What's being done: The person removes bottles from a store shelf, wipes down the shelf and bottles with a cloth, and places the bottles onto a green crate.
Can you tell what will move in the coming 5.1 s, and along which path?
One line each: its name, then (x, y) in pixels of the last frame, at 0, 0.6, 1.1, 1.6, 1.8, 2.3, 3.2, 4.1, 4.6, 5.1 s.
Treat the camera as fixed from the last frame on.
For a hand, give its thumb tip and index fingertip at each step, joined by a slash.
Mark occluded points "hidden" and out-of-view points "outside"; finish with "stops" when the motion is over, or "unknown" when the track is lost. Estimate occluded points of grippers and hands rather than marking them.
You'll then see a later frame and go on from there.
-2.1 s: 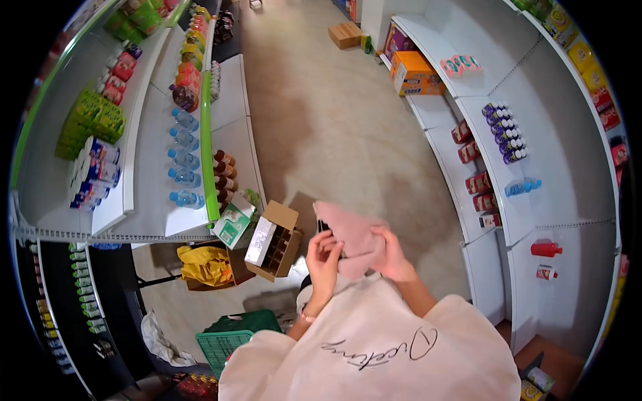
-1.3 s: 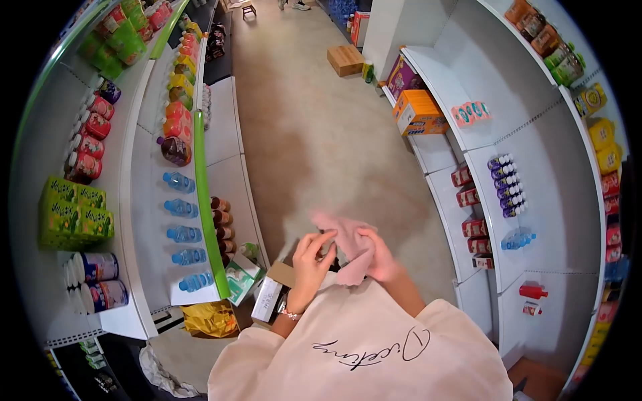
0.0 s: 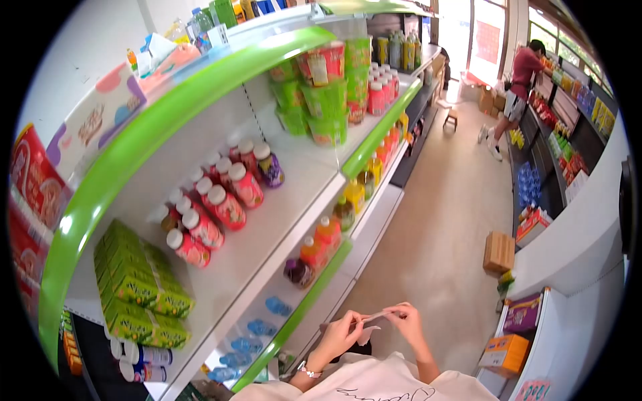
pink and gray cloth: (368, 327) (358, 229) (365, 183) (388, 156) (389, 165) (315, 241) outside outside hidden hidden
purple bottle with white cap: (269, 165) (269, 165) (269, 165) (266, 164) (276, 164) (298, 273) outside outside hidden hidden
left hand: (361, 324)/(358, 321) (391, 256)/(386, 256) (389, 204)/(384, 200) (283, 156)/(259, 156) (296, 157)/(268, 154) (325, 257)/(283, 266) outside unknown
right hand: (390, 313)/(387, 307) (360, 221)/(350, 221) (362, 173)/(351, 169) (375, 149)/(370, 147) (373, 162)/(370, 161) (309, 239)/(302, 251) outside outside unknown

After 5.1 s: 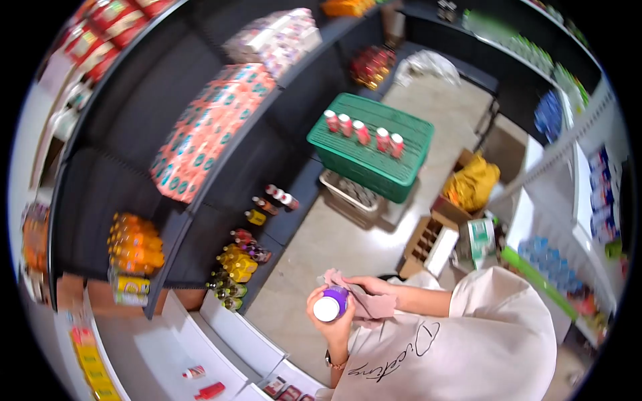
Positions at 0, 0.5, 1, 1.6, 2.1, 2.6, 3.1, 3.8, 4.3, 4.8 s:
pink and gray cloth: (365, 299) (382, 273) (393, 189) (375, 152) (352, 148) (349, 161) (361, 228) (375, 353) outside outside
purple bottle with white cap: (331, 304) (360, 261) (395, 189) (342, 127) (337, 134) (336, 134) (336, 134) hidden hidden hidden
left hand: (354, 297)/(319, 294) (380, 266)/(361, 242) (397, 197)/(399, 175) (341, 123)/(335, 120) (337, 136)/(334, 130) (380, 91)/(384, 94) (422, 241)/(423, 246) (432, 384)/(430, 386) outside (494, 391)/outside
right hand: (345, 281)/(337, 293) (372, 245)/(359, 251) (396, 183)/(384, 187) (386, 142)/(377, 145) (372, 145)/(364, 145) (366, 165)/(362, 162) (345, 216)/(354, 220) (398, 360)/(386, 355) outside outside

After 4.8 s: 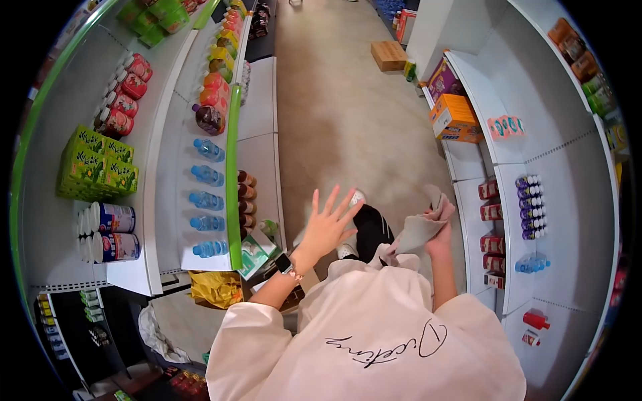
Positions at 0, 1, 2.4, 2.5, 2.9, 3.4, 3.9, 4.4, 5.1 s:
pink and gray cloth: (419, 229) (267, 107) (164, 62) (163, 59) (162, 61) (166, 49) (171, 36) (177, 23) (363, 43)
pink bottle with white cap: (131, 85) (131, 85) (131, 85) (131, 85) (131, 85) (154, 76) (179, 67) (207, 59) (350, 83)
left hand: (356, 231)/(361, 200) (252, 101)/(262, 100) (155, 67)/(150, 73) (155, 64)/(149, 71) (156, 65)/(150, 73) (133, 41)/(124, 45) (144, 59)/(131, 63) (189, 21)/(173, 24) (375, 40)/(369, 51)
right hand: (450, 207)/(438, 203) (283, 20)/(252, 35) (163, 21)/(155, 31) (161, 17)/(152, 26) (167, 1)/(147, 13) (164, 1)/(146, 9) (161, 10)/(149, 25) (209, 30)/(186, 42) (356, 43)/(356, 61)

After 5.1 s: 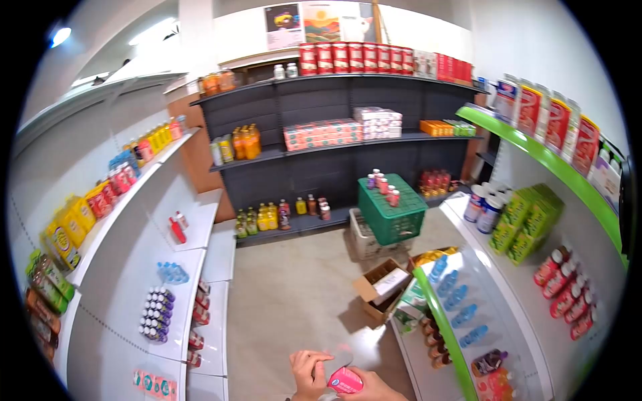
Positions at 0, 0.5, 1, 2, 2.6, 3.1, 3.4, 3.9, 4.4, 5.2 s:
pink and gray cloth: (336, 363) (307, 304) (277, 231) (274, 178) (312, 172) (341, 158) (351, 166) (366, 162) (364, 164) (373, 169)
pink bottle with white cap: (346, 381) (311, 326) (299, 268) (286, 194) (324, 178) (352, 167) (370, 173) (379, 167) (381, 181) (383, 191)
left hand: (324, 361)/(330, 358) (282, 295)/(292, 295) (277, 238)/(270, 217) (276, 184)/(273, 176) (307, 177)/(313, 169) (336, 161)/(344, 155) (349, 170)/(354, 164) (364, 164)/(370, 161) (367, 162)/(364, 165) (378, 167)/(376, 171)
right hand: (342, 396)/(341, 376) (307, 332)/(308, 324) (281, 252)/(282, 241) (282, 190)/(284, 190) (324, 177)/(318, 181) (355, 165)/(351, 167) (376, 174)/(369, 171) (380, 164)/(380, 169) (376, 179)/(383, 182) (378, 191)/(387, 195)

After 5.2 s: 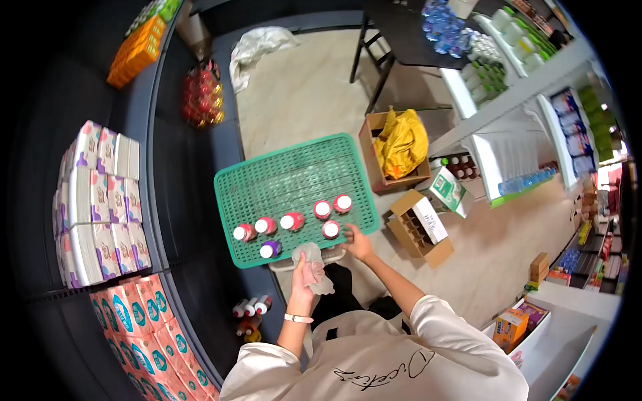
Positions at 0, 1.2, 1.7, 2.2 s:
pink and gray cloth: (313, 268) (506, 349) (537, 316) (555, 291)
left hand: (299, 251)/(314, 258) (518, 342)/(515, 338) (546, 311)/(541, 306) (558, 289)/(557, 283)
right hand: (339, 245)/(346, 224) (505, 352)/(508, 343) (538, 321)/(537, 316) (559, 294)/(557, 293)

